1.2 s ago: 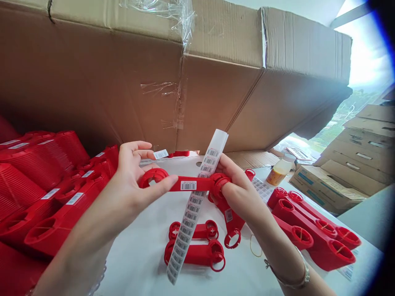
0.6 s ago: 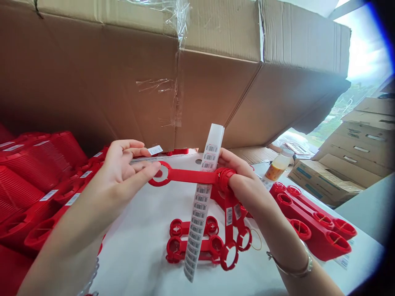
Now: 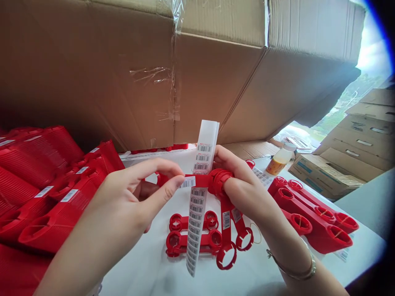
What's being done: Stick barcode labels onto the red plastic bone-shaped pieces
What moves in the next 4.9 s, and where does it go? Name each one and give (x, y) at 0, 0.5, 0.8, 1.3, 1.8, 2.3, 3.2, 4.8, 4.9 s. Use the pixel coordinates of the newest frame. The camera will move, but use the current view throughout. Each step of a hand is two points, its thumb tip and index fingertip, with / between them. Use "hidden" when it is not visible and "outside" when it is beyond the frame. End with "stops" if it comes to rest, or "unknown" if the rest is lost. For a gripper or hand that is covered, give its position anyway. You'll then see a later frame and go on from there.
bunch of red plastic bone-shaped pieces: (217, 189) (219, 188) (217, 188) (217, 189) (212, 188) (221, 183) (226, 176) (188, 201) (192, 200)
strip of barcode labels: (199, 197) (200, 196) (199, 196) (198, 194) (193, 193) (210, 167) (214, 188) (178, 175) (180, 174)
barcode label: (188, 182) (187, 181) (186, 180) (187, 181) (182, 175) (194, 175) hidden hidden hidden
left hand: (186, 178)/(180, 183) (186, 173)/(180, 180) (184, 175)/(180, 182) (188, 173)/(182, 180) (190, 167)/(163, 149) (165, 163)/(145, 150) (160, 179)/(141, 147) unknown
right hand: (214, 177)/(200, 168) (211, 176)/(204, 171) (212, 177)/(196, 164) (214, 178)/(192, 162) (209, 178)/(192, 149) (222, 178)/(209, 147) (221, 164)/(212, 152) (197, 204)/(196, 195) (195, 203)/(200, 193)

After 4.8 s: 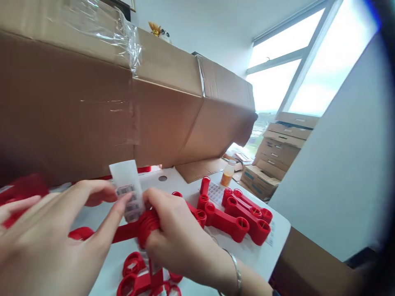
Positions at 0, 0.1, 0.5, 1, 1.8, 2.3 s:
bunch of red plastic bone-shaped pieces: (143, 234) (147, 231) (147, 228) (162, 211) (175, 213) (175, 214)
strip of barcode labels: (133, 207) (136, 206) (136, 206) (162, 228) (167, 230) (167, 232)
barcode label: (126, 191) (129, 192) (129, 191) (126, 196) (138, 215) (139, 215)
barcode label: hidden hidden hidden (123, 237) (120, 273) (121, 271)
right hand: (153, 234)/(151, 225) (151, 234)/(155, 222) (155, 228)/(155, 219) (164, 202)/(159, 204) (170, 202)/(165, 204) (170, 203)/(171, 206)

